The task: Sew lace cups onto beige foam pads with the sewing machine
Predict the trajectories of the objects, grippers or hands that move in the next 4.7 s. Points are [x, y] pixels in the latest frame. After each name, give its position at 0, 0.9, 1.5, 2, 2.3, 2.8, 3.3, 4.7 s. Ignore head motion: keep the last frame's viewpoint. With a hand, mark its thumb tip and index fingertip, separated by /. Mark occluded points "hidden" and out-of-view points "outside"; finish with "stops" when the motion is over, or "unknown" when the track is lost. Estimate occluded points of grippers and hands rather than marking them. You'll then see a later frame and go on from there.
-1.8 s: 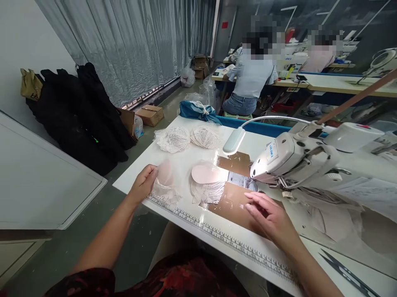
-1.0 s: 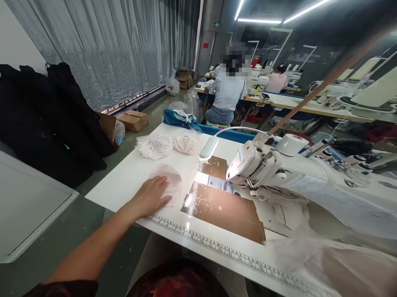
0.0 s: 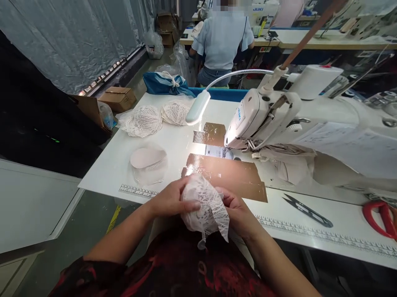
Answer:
white lace cup with beige foam pad: [205, 208] [204, 200] [204, 203] [202, 206] [200, 201] [205, 196] [209, 203] [205, 208]
left hand: [198, 205]/[203, 177] [200, 183]/[199, 187] [195, 181]/[196, 190] [192, 178]/[196, 188] [189, 175]/[196, 185] [203, 193]/[200, 171] [190, 190]/[190, 188] [207, 212]/[209, 204]
right hand: [210, 207]/[209, 200] [217, 186]/[211, 187] [220, 182]/[212, 179] [217, 187]/[210, 192] [216, 192]/[215, 200] [215, 194]/[219, 202] [227, 196]/[231, 202] [213, 198]/[215, 205]

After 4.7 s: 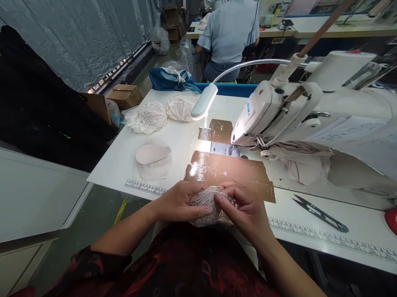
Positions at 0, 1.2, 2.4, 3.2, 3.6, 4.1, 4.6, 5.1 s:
white lace cup with beige foam pad: [210, 205] [210, 188] [213, 149] [213, 149] [221, 175] [222, 183] [221, 183] [225, 188]
left hand: [212, 210]/[214, 202] [202, 160]/[196, 168] [231, 159]/[232, 156] [224, 154]/[228, 147] [220, 181]/[234, 186] [225, 162]/[230, 162] [218, 157]/[219, 160] [225, 174]/[221, 183]
right hand: [218, 196]/[220, 203] [239, 181]/[236, 179] [240, 167]/[229, 159] [243, 169]/[229, 161] [242, 167]/[231, 163] [240, 169]/[228, 165] [240, 169]/[229, 167] [243, 164]/[235, 162]

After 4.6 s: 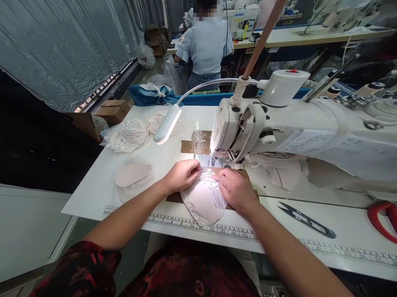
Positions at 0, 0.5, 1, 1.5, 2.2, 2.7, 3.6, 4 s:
white lace cup with beige foam pad: [204, 198] [208, 204] [206, 204] stops
left hand: [199, 171]/[199, 174] [206, 190]/[204, 199] [204, 191]/[206, 197] [194, 184]/[203, 188] [209, 192]/[207, 186] [208, 196]/[209, 188] [208, 184]/[207, 186] [203, 181]/[201, 185]
right hand: [222, 181]/[212, 179] [224, 176]/[216, 174] [218, 182]/[217, 187] [217, 183]/[213, 185] [217, 182]/[216, 186] [218, 192]/[217, 196] [219, 186]/[212, 186] [217, 187]/[213, 189]

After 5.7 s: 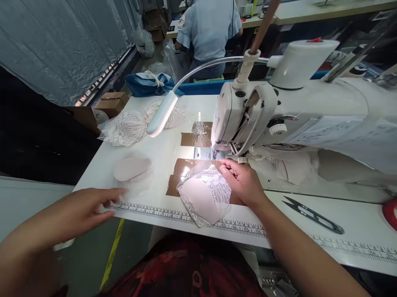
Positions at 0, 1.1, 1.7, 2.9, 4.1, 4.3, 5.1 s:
white lace cup with beige foam pad: [204, 195] [203, 192] [203, 188] [196, 173] stops
left hand: [114, 206]/[123, 192] [208, 181]/[211, 170] [209, 177]/[213, 161] [204, 171]/[202, 174] [205, 181]/[215, 180] [204, 181]/[214, 180] [201, 177]/[211, 171]
right hand: [224, 167]/[217, 165] [223, 170]/[215, 165] [223, 171]/[214, 166] [226, 173]/[217, 169] [228, 185]/[217, 185] [228, 184]/[214, 179] [226, 184]/[217, 183]

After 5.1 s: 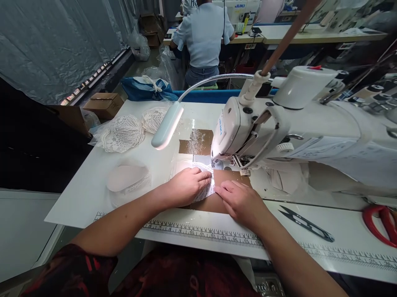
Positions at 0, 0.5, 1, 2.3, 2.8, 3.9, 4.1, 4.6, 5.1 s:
white lace cup with beige foam pad: [194, 181] [194, 168] [194, 163] [196, 181] [197, 182] [196, 175] [196, 172] [195, 165] [194, 162]
left hand: [201, 187]/[211, 181] [200, 174]/[211, 169] [202, 173]/[212, 171] [205, 178]/[202, 177] [207, 185]/[212, 174] [206, 178]/[212, 170] [204, 177]/[213, 170] [206, 176]/[213, 168] [205, 180]/[205, 177]
right hand: [226, 194]/[217, 193] [223, 184]/[215, 179] [225, 181]/[213, 172] [228, 179]/[216, 171] [225, 182]/[213, 175] [220, 179]/[213, 173] [221, 178]/[213, 172] [220, 179]/[212, 172] [223, 176]/[214, 169]

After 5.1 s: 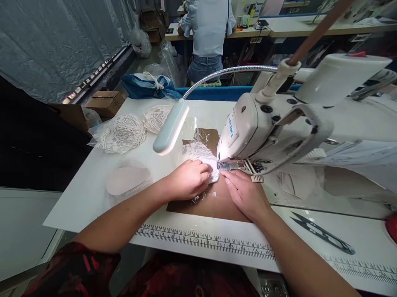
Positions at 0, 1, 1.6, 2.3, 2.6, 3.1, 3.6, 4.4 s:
left hand: [210, 184]/[210, 180] [208, 183]/[208, 182] [205, 180]/[202, 182] [215, 186]/[217, 181] [215, 184]/[219, 177] [212, 182]/[215, 176] [213, 184]/[215, 181] [214, 182]/[218, 177]
right hand: [229, 179]/[220, 172] [230, 185]/[217, 178] [229, 183]/[216, 175] [232, 190]/[217, 182] [233, 184]/[219, 178] [232, 183]/[219, 175] [231, 186]/[217, 182] [232, 182]/[219, 174]

